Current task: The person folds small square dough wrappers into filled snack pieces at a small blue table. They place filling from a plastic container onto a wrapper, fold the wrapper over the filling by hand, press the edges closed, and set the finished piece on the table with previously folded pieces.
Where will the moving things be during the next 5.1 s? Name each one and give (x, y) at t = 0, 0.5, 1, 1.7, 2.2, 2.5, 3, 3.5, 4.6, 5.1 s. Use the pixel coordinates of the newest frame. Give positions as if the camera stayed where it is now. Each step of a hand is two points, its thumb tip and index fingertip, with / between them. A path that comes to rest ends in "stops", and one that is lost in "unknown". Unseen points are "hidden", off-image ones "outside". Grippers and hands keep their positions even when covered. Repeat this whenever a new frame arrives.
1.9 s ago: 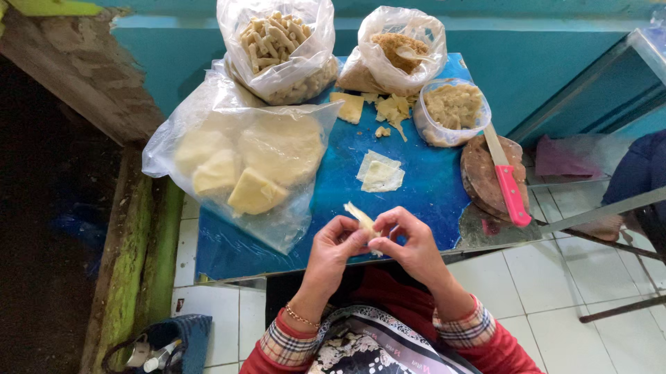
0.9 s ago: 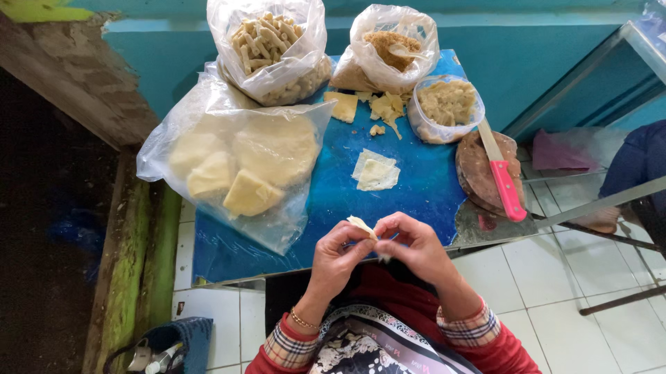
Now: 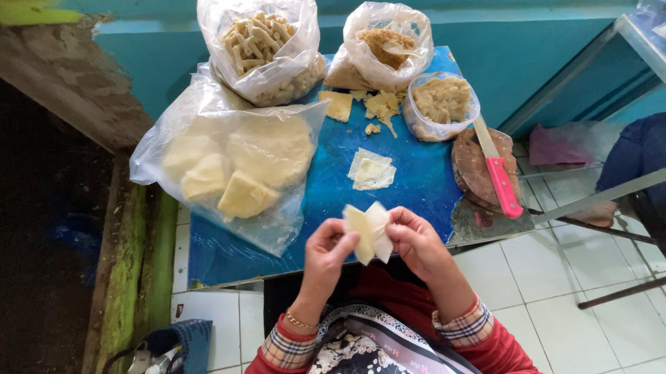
thin bunch of pale dough wrappers: (359, 231) (337, 224) (344, 225) (359, 230) (364, 236) (370, 239) (336, 233) (324, 231) (351, 230) (360, 237)
translucent square dough wrapper: (381, 231) (378, 213) (375, 196) stops
translucent square dough wrapper: hidden hidden hidden hidden hidden hidden (403, 214) (379, 203) (383, 208) (383, 208)
left hand: (356, 233)/(355, 231) (321, 226)/(325, 227) (337, 230)/(338, 228) (362, 240)/(360, 240) (357, 239)/(356, 238) (365, 244)/(361, 243) (319, 237)/(317, 239) (315, 235)/(313, 236) (347, 235)/(348, 233) (364, 248)/(361, 242)
right hand: (391, 226)/(387, 220) (399, 179)/(393, 174) (390, 204)/(381, 194) (373, 237)/(370, 231) (381, 233)/(373, 234) (373, 234)/(371, 230) (430, 203)/(412, 202) (380, 211)/(386, 201) (365, 238)/(363, 221) (369, 240)/(366, 237)

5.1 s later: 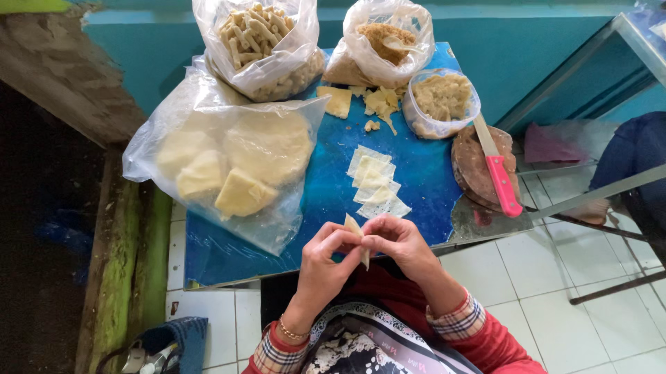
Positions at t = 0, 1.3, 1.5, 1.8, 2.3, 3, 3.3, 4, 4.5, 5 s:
thin bunch of pale dough wrappers: (358, 236) (365, 241) (364, 244) (367, 246) (319, 231) (348, 234) (372, 234) (397, 241) (385, 230) (391, 230)
translucent square dough wrapper: hidden hidden hidden (374, 234) (418, 213) (382, 223) (387, 218) (387, 218) (387, 218) hidden
left hand: (363, 247)/(360, 241) (366, 247)/(360, 238) (352, 240)/(354, 236) (356, 241)/(357, 236) (307, 227)/(305, 221) (338, 231)/(337, 223) (358, 234)/(354, 223) (383, 242)/(385, 233) (374, 242)/(374, 238) (378, 238)/(375, 234)
right hand: (367, 239)/(364, 235) (376, 240)/(367, 237) (379, 235)/(371, 232) (375, 237)/(372, 230) (422, 205)/(417, 197) (384, 227)/(392, 214) (383, 248)/(376, 237) (407, 233)/(402, 226) (392, 225)/(391, 217) (420, 132)/(431, 123)

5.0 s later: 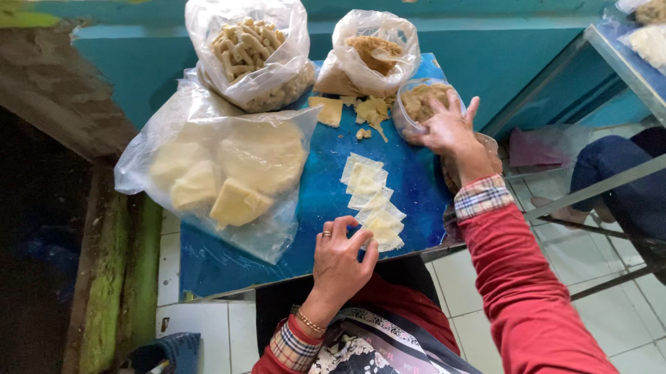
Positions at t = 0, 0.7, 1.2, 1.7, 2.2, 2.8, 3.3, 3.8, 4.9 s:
right hand: (409, 139)/(420, 129) (410, 229)/(372, 219) (399, 180)/(357, 173) (407, 122)/(419, 95) (423, 142)/(430, 127) (416, 220)/(371, 217) (387, 154)/(345, 147) (392, 157)/(355, 145) (394, 148)/(362, 135)

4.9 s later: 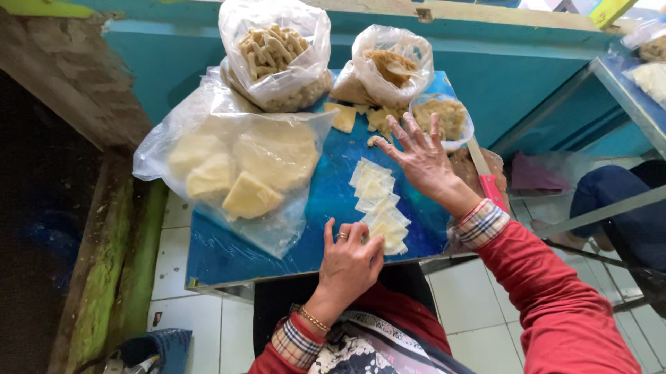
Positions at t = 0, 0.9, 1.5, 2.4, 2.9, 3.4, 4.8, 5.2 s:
small torn dough scrap: hidden hidden hidden hidden hidden (371, 206) (393, 204) (418, 197)
left hand: (380, 251)/(379, 243) (379, 250)/(379, 242) (380, 249)/(379, 240) (371, 245)/(379, 237) (382, 246)/(377, 233) (381, 217)/(365, 203) (371, 222)/(370, 206) (351, 226)/(350, 217)
right hand: (402, 158)/(371, 142) (400, 179)/(366, 164) (403, 179)/(380, 169) (384, 120)/(379, 116) (366, 109)/(366, 109) (381, 202)/(379, 204) (407, 203)/(403, 189) (448, 131)/(447, 131)

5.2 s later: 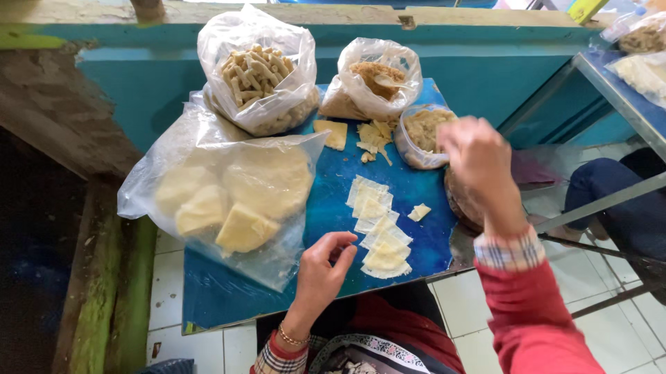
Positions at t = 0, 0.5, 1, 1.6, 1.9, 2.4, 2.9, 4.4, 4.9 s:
small plastic spoon: (389, 81) (397, 83) (403, 84) (396, 243) (401, 254) (408, 224) hidden (397, 84) hidden
left hand: (353, 247)/(352, 238) (356, 254)/(356, 250) (356, 252)/(355, 248) (366, 261)/(370, 248) (379, 277)/(384, 259) (361, 265)/(363, 257) (365, 274)/(360, 264) (378, 276)/(378, 263) (380, 273)/(382, 268)
right hand: (444, 141)/(443, 141) (395, 71)/(394, 68) (413, 78)/(412, 83) (411, 238)/(408, 234) (407, 253)/(405, 247) (421, 219)/(418, 223) (395, 75)/(399, 71) (389, 282)/(388, 265) (390, 272)/(389, 265)

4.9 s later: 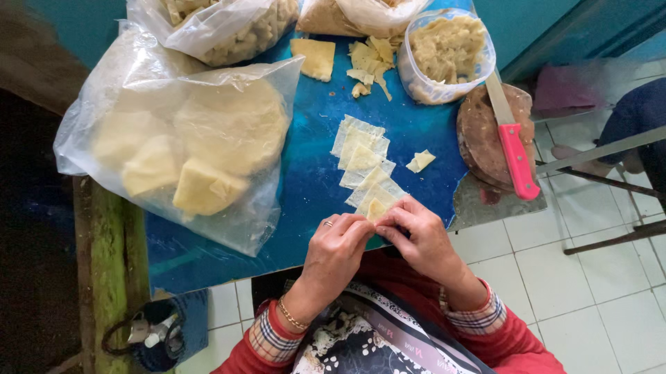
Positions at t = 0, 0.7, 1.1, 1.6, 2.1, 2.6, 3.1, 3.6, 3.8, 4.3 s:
thin bunch of pale dough wrappers: (375, 220) (375, 219) (375, 218) (377, 217) (379, 213) (378, 202) hidden hidden hidden hidden
left hand: (369, 232)/(370, 228) (369, 236)/(370, 224) (370, 222)/(365, 224) (368, 221)/(369, 218) (362, 222)/(369, 211) (367, 221)/(372, 196) (366, 223)/(368, 212) (371, 225)/(373, 216) (371, 223)/(372, 214) (364, 220)/(365, 210)
right hand: (381, 228)/(381, 221) (382, 228)/(384, 222) (384, 231)/(384, 222) (382, 221)/(387, 212) (387, 221)/(387, 211) (394, 215)/(383, 198) (387, 150)/(392, 146) outside outside (463, 16)/(455, 29)

